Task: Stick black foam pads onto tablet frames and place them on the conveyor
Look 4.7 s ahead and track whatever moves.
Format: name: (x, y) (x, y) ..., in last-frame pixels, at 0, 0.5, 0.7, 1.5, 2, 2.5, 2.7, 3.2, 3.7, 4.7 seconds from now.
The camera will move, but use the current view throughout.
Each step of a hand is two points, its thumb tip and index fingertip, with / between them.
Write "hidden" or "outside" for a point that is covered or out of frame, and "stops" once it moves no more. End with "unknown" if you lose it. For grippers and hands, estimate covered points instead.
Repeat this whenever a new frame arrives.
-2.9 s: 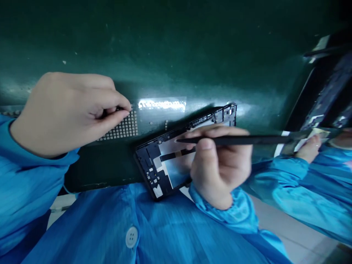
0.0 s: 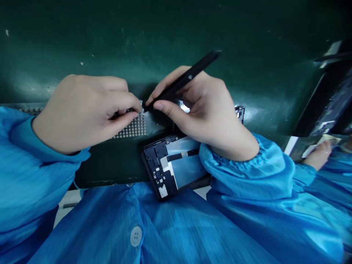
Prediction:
black tweezers: (183, 81) (284, 131) (280, 131) (181, 87) (288, 126) (313, 129) (207, 85) (183, 89) (295, 176) hidden
black tablet frame: (190, 155) (190, 155) (190, 155) (190, 155) (190, 155) (190, 155) (190, 155) (190, 155) (209, 154) (285, 214)
right hand: (151, 105)/(156, 97) (250, 124)/(256, 122) (240, 126)/(249, 122) (150, 111)/(153, 103) (258, 118)/(268, 119) (240, 119)/(247, 114) (172, 114)/(174, 105) (157, 108)/(161, 102) (263, 168)/(267, 167) (236, 196)/(231, 188)

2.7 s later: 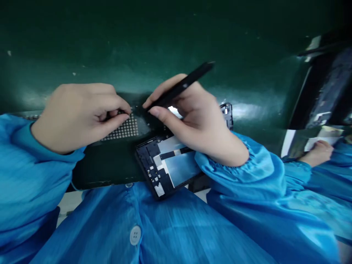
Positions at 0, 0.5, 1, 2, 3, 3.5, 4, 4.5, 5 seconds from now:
black tweezers: (179, 87) (162, 92) (282, 167) hidden hidden (308, 69) outside (160, 110) (197, 154)
black tablet frame: (183, 153) (183, 153) (198, 151) (265, 202) hidden hidden hidden hidden hidden
black tablet frame: hidden hidden hidden hidden outside outside (204, 109) (171, 165) (171, 165)
left hand: (126, 110)/(127, 112) (125, 111)/(126, 114) (179, 166)/(164, 127) (205, 213)/(198, 175) (141, 158)/(136, 160) (225, 26)/(205, 51) unknown
right hand: (152, 114)/(155, 107) (141, 110)/(146, 105) (252, 162)/(256, 161) (231, 192)/(226, 184) unknown

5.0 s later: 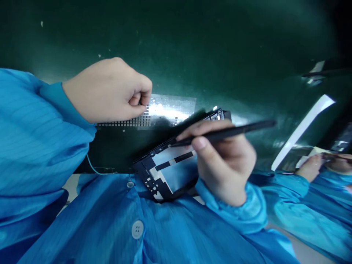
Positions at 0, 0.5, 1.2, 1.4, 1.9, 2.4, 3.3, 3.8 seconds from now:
black tweezers: (223, 134) (189, 172) (184, 100) (222, 103) (204, 158) (191, 99) (255, 129) (270, 126)
left hand: (138, 103)/(136, 107) (156, 92)/(132, 100) (179, 108)/(140, 106) (161, 110)/(137, 106) (157, 109)/(136, 105) (174, 110)/(140, 106) (145, 110)/(136, 100) unknown
right hand: (185, 137)/(186, 131) (163, 164)/(167, 161) (153, 116)/(159, 108) (178, 120)/(182, 114) (175, 152)/(181, 149) (161, 123)/(165, 112) (220, 129)/(226, 124) (208, 124)/(213, 117)

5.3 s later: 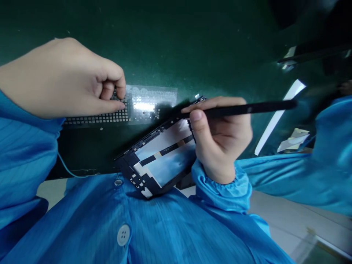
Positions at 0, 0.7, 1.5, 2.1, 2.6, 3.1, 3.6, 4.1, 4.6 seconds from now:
black tweezers: (239, 110) (227, 80) (255, 153) (220, 191) hidden hidden outside (155, 60) (164, 52)
black tablet frame: (165, 150) (165, 150) (181, 142) (214, 160) hidden hidden hidden hidden hidden
black tablet frame: hidden hidden hidden outside outside (214, 35) (188, 146) (163, 150) (163, 150)
left hand: (123, 105)/(111, 88) (149, 101)/(119, 98) (164, 165)/(149, 127) (185, 171)/(194, 135) (133, 99)/(127, 82) (228, 42)/(203, 49) (208, 140)/(192, 130) (116, 93)/(117, 98) (114, 95)/(116, 98)
right hand: (188, 112)/(188, 107) (188, 97)/(187, 99) (228, 150)/(233, 148) (202, 174)/(215, 162) unknown

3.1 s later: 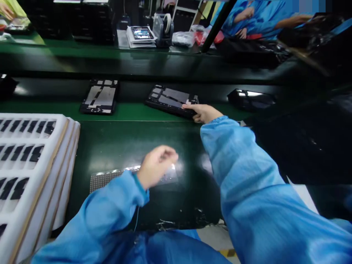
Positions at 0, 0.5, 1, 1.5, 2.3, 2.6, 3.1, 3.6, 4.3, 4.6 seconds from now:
black tweezers: (180, 125) (300, 216) (155, 160) (156, 160) (176, 189) (156, 162) (167, 169) (180, 203) (156, 164) (182, 168)
black tablet frame: (187, 136) (197, 208) (175, 211) stops
left hand: (180, 153)/(175, 151) (192, 199)/(186, 192) (141, 172)/(141, 175) (140, 173)/(141, 174) (140, 173)/(139, 174) (140, 174)/(140, 175) (141, 173)/(141, 174) stops

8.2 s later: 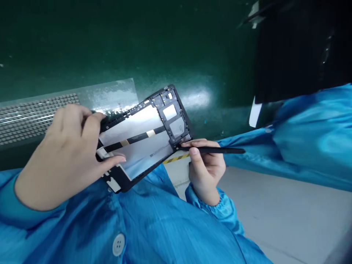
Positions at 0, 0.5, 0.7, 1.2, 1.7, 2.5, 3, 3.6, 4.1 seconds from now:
black tweezers: (212, 150) (207, 166) hidden hidden hidden (209, 93) (88, 83) (71, 82) (110, 147)
black tablet frame: (144, 138) (146, 137) (147, 144) outside hidden hidden hidden hidden hidden
black tablet frame: hidden hidden outside outside outside (112, 54) (120, 155) stops
left hand: (124, 157)/(106, 114) (124, 157)/(109, 117) (131, 159)/(125, 126) outside (100, 132)/(105, 117) unknown
right hand: (190, 147)/(193, 145) (188, 155)/(188, 152) (165, 174)/(165, 168) unknown

